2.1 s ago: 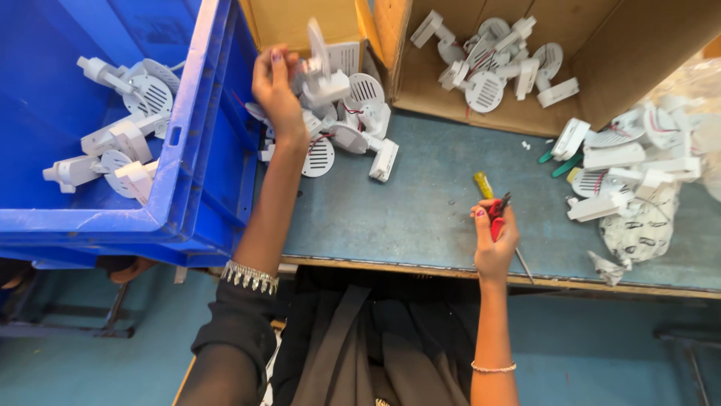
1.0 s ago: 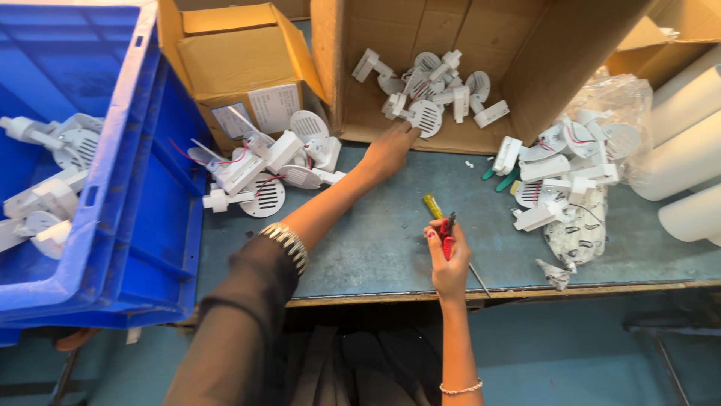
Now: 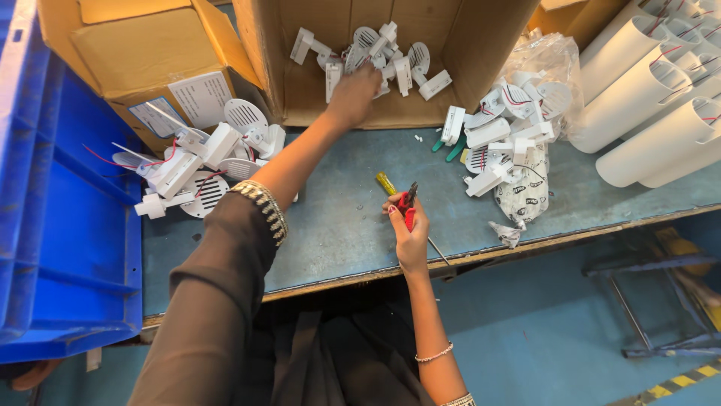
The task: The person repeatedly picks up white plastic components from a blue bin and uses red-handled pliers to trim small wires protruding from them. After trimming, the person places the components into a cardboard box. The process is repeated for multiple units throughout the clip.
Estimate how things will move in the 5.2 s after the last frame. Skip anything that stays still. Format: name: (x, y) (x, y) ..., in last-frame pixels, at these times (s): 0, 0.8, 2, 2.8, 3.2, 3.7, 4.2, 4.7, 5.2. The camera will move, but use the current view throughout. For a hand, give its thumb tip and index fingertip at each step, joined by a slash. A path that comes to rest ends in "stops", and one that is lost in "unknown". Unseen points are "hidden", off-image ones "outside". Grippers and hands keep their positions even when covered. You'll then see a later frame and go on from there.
red-handled pliers: (407, 206) (382, 212) (363, 214) (371, 216) (361, 257) stops
white plastic fixture with slotted disc: (349, 81) (304, 253) (307, 267) (310, 266) (307, 268) (306, 273) stops
left hand: (368, 93)/(374, 85) (309, 211)/(314, 215) (326, 230)/(326, 232) (330, 231)/(333, 236) (330, 234)/(334, 240) (328, 238)/(331, 246) stops
right hand: (392, 207)/(391, 199) (362, 225)/(363, 216) (338, 221)/(343, 219) (349, 225)/(349, 224) (358, 258)/(354, 275) (354, 262)/(356, 276) (353, 263)/(359, 277) (353, 264)/(360, 277) (351, 267)/(369, 279)

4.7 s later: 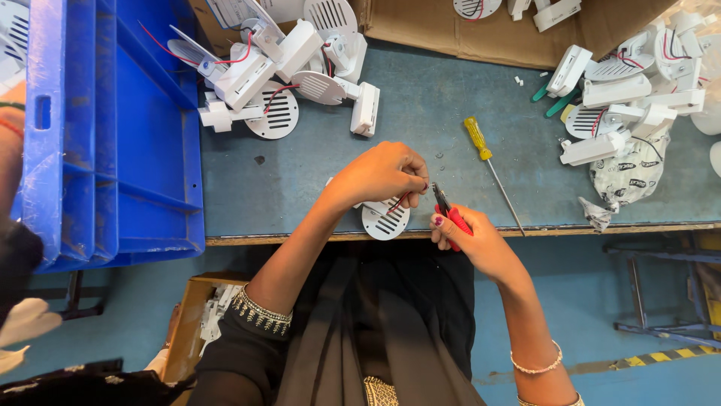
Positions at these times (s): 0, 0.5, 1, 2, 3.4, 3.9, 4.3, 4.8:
red-handled pliers: (448, 211) (450, 213) (506, 176) (475, 180) (502, 174) (504, 174) (523, 183) (448, 179)
white plastic fixture with slotted disc: (382, 217) (382, 217) (384, 215) outside (200, 60) stops
white plastic fixture with slotted disc: hidden hidden hidden hidden outside outside (368, 177) (359, 215)
left hand: (421, 186)/(419, 194) (421, 187)/(420, 195) (424, 183)/(422, 188) outside outside outside (408, 134)/(411, 150) (398, 201)/(399, 207)
right hand: (436, 217)/(436, 232) (432, 220)/(446, 237) (483, 170)/(484, 170) (461, 174)/(470, 163) (488, 168)/(488, 162) (488, 170)/(489, 163) (497, 177)/(502, 169) (413, 192)/(417, 176)

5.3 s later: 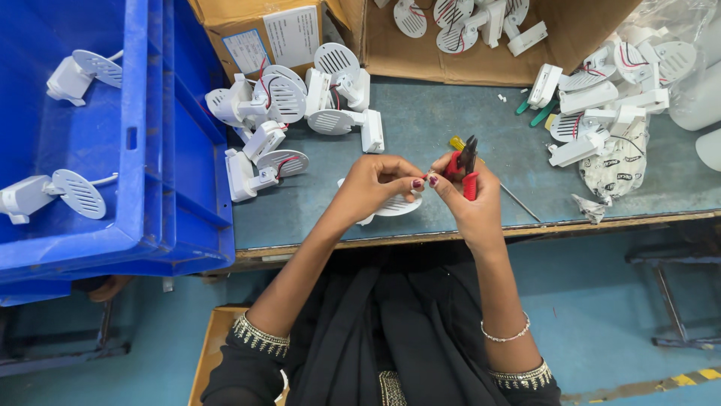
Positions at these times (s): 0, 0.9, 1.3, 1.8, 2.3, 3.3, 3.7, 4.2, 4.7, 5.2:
red-handled pliers: (464, 167) (470, 166) (469, 166) (474, 169) (477, 171) (442, 211) (439, 212) (439, 211) (443, 211) (474, 196)
white plastic fixture with slotted disc: (385, 205) (381, 212) (384, 212) (387, 213) (388, 213) (374, 218) stops
left hand: (418, 183)/(419, 183) (416, 187)/(415, 191) (419, 183)/(422, 187) (421, 183)/(425, 188) (422, 184)/(425, 188) (410, 190)/(407, 196) stops
right hand: (431, 177)/(439, 168) (433, 179)/(441, 167) (434, 179)/(442, 171) (438, 178)/(446, 169) (440, 178)/(450, 169) (431, 223)/(428, 224) (429, 226)/(427, 228) (430, 222)/(428, 229) (430, 218)/(443, 227) (453, 194)/(463, 199)

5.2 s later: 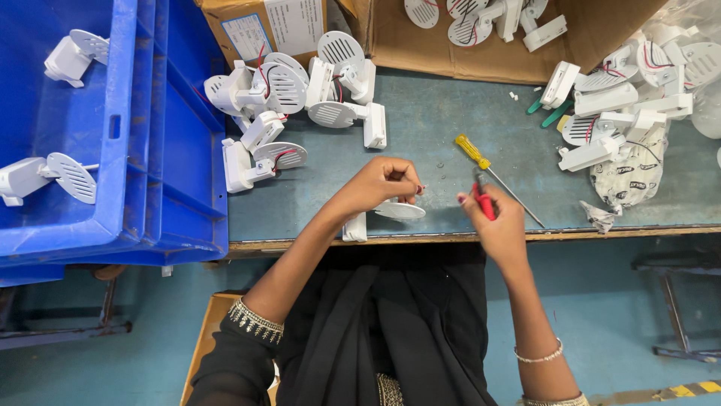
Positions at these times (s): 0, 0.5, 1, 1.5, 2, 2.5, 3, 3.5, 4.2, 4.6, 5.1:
red-handled pliers: (482, 200) (482, 184) (485, 184) (483, 187) (475, 185) (467, 188) (469, 180) (466, 180) (458, 177) (466, 185) (470, 198)
white plastic fixture with slotted disc: (379, 214) (370, 207) (283, 21) (294, 91) stops
white plastic fixture with slotted disc: (420, 10) (420, 10) (420, 10) (420, 10) (420, 10) outside outside outside (361, 209) (365, 219) (370, 213)
left hand: (416, 188)/(413, 193) (388, 168)/(397, 166) outside outside (402, 51)/(405, 14) (453, 9)/outside (453, 2)/(455, 2) outside (395, 180)/(404, 176) (416, 209)/(427, 204) (427, 220)/(436, 215)
right hand: (461, 197)/(470, 202) (468, 180)/(476, 168) (472, 182)/(482, 168) (471, 184)/(484, 171) (466, 186)/(480, 171) (461, 190)/(475, 174) (462, 183)/(475, 166) (458, 184)/(471, 167) (429, 184)/(431, 172) (433, 194)/(437, 184) (440, 208)/(444, 197)

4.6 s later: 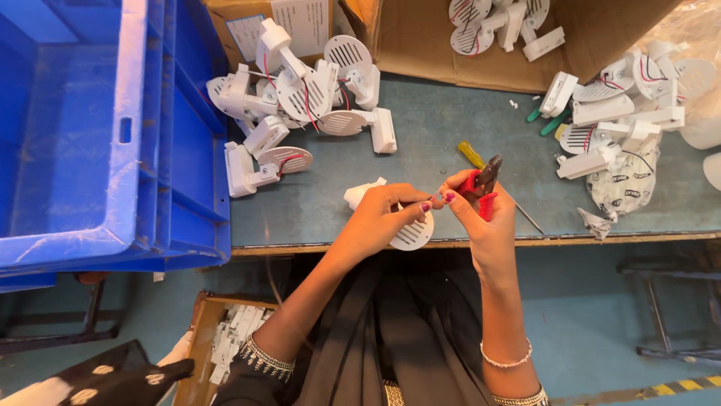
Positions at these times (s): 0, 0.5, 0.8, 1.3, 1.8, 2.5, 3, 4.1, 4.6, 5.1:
red-handled pliers: (481, 186) (482, 199) (481, 204) (476, 214) (484, 204) (484, 209) (465, 236) (461, 255) stops
left hand: (429, 208)/(439, 203) (438, 220)/(446, 215) (434, 218)/(441, 220) (434, 219)/(432, 232) (437, 218)/(443, 230) (437, 218)/(443, 233) (431, 226)/(427, 244) (429, 234)/(422, 255) stops
right hand: (448, 194)/(451, 184) (451, 208)/(456, 197) (449, 212)/(454, 202) (444, 212)/(452, 207) (447, 213)/(453, 204) (447, 208)/(455, 203) (449, 242)/(441, 245) (450, 267)/(446, 271) (447, 265)/(455, 275) (446, 267)/(449, 267)

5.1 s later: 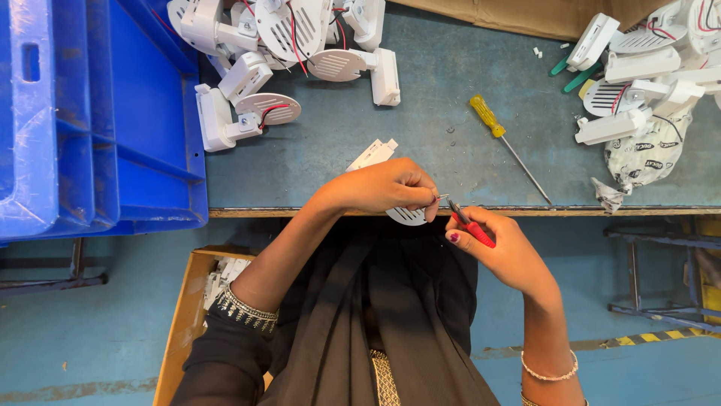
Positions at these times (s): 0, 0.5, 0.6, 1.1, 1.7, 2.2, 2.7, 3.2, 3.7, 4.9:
red-handled pliers: (469, 223) (468, 219) (467, 218) (468, 217) (521, 163) (492, 140) (487, 139) (485, 141) (486, 140) (531, 145)
white plastic fixture with slotted disc: (393, 185) (392, 186) (392, 186) (394, 185) (396, 185) (401, 177) outside (373, 103) (361, 79) (355, 80)
left hand: (433, 201)/(423, 223) (434, 201)/(426, 223) (434, 201)/(428, 223) (437, 199)/(427, 221) (435, 197)/(436, 215) (412, 162)/(426, 163) outside outside (363, 121)/(368, 80) outside
right hand: (449, 234)/(451, 233) (448, 228)/(451, 218) (448, 227)/(450, 217) (450, 221)/(456, 223) (503, 152)/(511, 147) (476, 136)/(496, 123) (473, 142)/(494, 126) (472, 144)/(494, 128) (471, 141)/(494, 125) (513, 137)/(519, 129)

